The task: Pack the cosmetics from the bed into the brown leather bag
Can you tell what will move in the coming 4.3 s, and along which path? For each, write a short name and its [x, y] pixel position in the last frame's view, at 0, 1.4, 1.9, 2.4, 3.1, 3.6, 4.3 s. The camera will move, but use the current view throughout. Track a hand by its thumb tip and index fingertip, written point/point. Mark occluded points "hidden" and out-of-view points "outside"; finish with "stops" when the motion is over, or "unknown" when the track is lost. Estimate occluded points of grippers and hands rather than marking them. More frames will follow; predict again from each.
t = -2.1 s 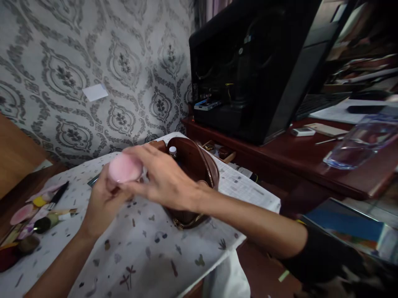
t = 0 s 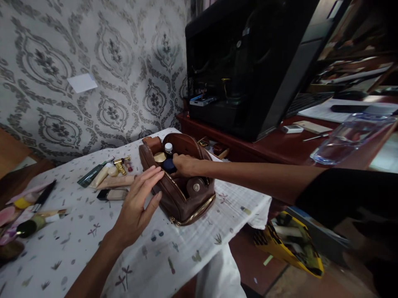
red jar with gold lid: outside outside outside outside outside [5, 249] [13, 253]
left hand: [159, 193]/[166, 174] [159, 202]/[175, 184] unknown
right hand: [173, 179]/[174, 161] [166, 175]/[190, 192] [142, 266]/[154, 267] [96, 227]/[99, 239] [86, 233]/[107, 239] stops

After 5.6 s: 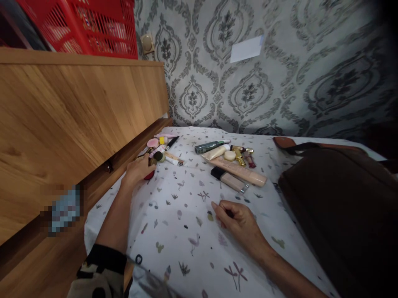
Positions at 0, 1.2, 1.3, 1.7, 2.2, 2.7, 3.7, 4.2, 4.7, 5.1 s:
red jar with gold lid: [149, 174] [180, 202] [180, 202] [178, 208] [221, 193] [220, 195] [219, 202] [225, 205] [226, 211] [220, 210]
left hand: [154, 164]/[151, 157] [182, 164]/[181, 165] [186, 163]/[186, 163] [180, 224]/[189, 197] [227, 208]/[222, 181] [225, 206]/[216, 188] [226, 231]/[227, 185] [229, 216]/[232, 188] unknown
right hand: [211, 202]/[225, 224] [211, 203]/[225, 223] [210, 204]/[226, 224] [204, 217]/[208, 221] [224, 193]/[221, 187] [225, 196]/[219, 193] [234, 192]/[229, 182] [237, 192]/[224, 179] [212, 199]/[214, 196] [208, 221]/[211, 201]

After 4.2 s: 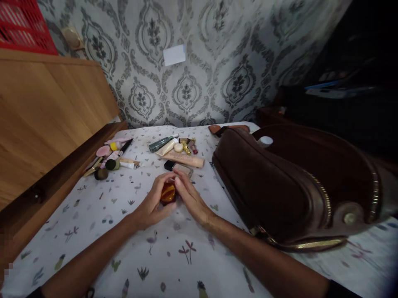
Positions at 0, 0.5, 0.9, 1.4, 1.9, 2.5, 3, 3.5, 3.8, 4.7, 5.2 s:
red jar with gold lid: [168, 193] [174, 198] [171, 200] [173, 201] [227, 169] [385, 139] [325, 172] [310, 177] [324, 183] [321, 199] [322, 195]
right hand: [175, 178]/[170, 170] [160, 192]/[165, 188] [162, 213]/[164, 193] [163, 211]/[165, 195] [201, 169]/[202, 158] [319, 144]/[314, 130] [294, 194]/[282, 175] [290, 200]/[275, 181] [304, 203]/[293, 191] [320, 222]/[300, 200] [311, 218]/[294, 199]

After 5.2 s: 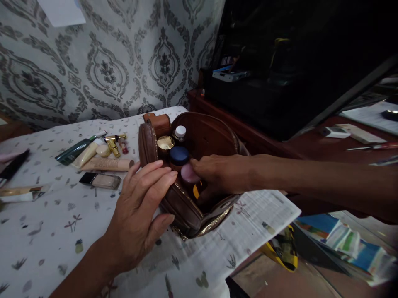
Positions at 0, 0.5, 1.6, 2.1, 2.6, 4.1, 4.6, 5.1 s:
foundation bottle with black cap: [101, 180] [101, 180] [101, 180] [101, 180] hidden [96, 191] [85, 200] [95, 196]
left hand: [171, 211]/[178, 170] [168, 207]/[179, 170] [173, 213]/[178, 173] [172, 220]/[177, 171] [115, 178]/[114, 159] [89, 202]/[94, 186] [70, 206]/[86, 193] [89, 209]/[87, 197]

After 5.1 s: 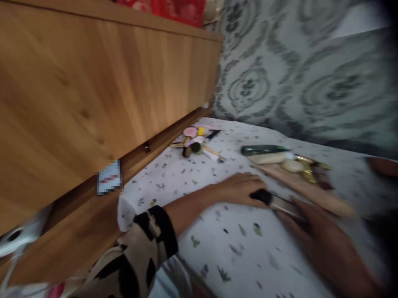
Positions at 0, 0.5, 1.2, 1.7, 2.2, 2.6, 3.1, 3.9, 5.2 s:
foundation bottle with black cap: [279, 204] [284, 204] [292, 203] [291, 205] [308, 200] [303, 208] [307, 216] [307, 215] [306, 207]
left hand: [269, 209]/[264, 195] [286, 200]/[276, 195] [294, 196]/[286, 185] [298, 201]/[280, 193] [317, 208]/[298, 197] [326, 216]/[297, 187] [311, 192]/[305, 188] [312, 190]/[290, 191] [319, 215]/[302, 173]
right hand: [280, 210]/[282, 200] [284, 216]/[286, 204] [290, 213]/[287, 204] [284, 212]/[287, 203] [309, 210]/[297, 204] [336, 208]/[287, 207] [324, 210]/[287, 213] [327, 209]/[287, 212] [317, 204]/[295, 209]

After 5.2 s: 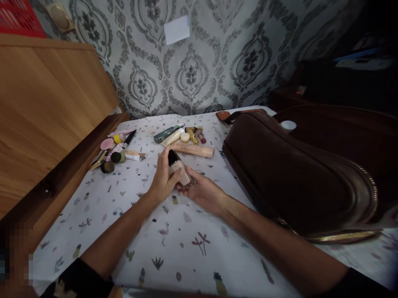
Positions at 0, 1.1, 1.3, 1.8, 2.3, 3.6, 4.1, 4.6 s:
foundation bottle with black cap: [179, 168] [185, 179] [185, 182] [189, 155] [267, 117] hidden hidden hidden
left hand: [183, 170]/[173, 146] [183, 165]/[181, 157] [174, 160]/[179, 159] [201, 180]/[206, 172] [284, 172]/[263, 173] [338, 145]/[325, 150] [333, 145]/[324, 151] [329, 146]/[321, 154]
right hand: [181, 163]/[177, 173] [182, 161]/[178, 180] [181, 168]/[177, 177] [185, 161]/[189, 160] [280, 128]/[273, 94] [319, 136]/[303, 117] [328, 129]/[304, 126] [312, 128]/[297, 128]

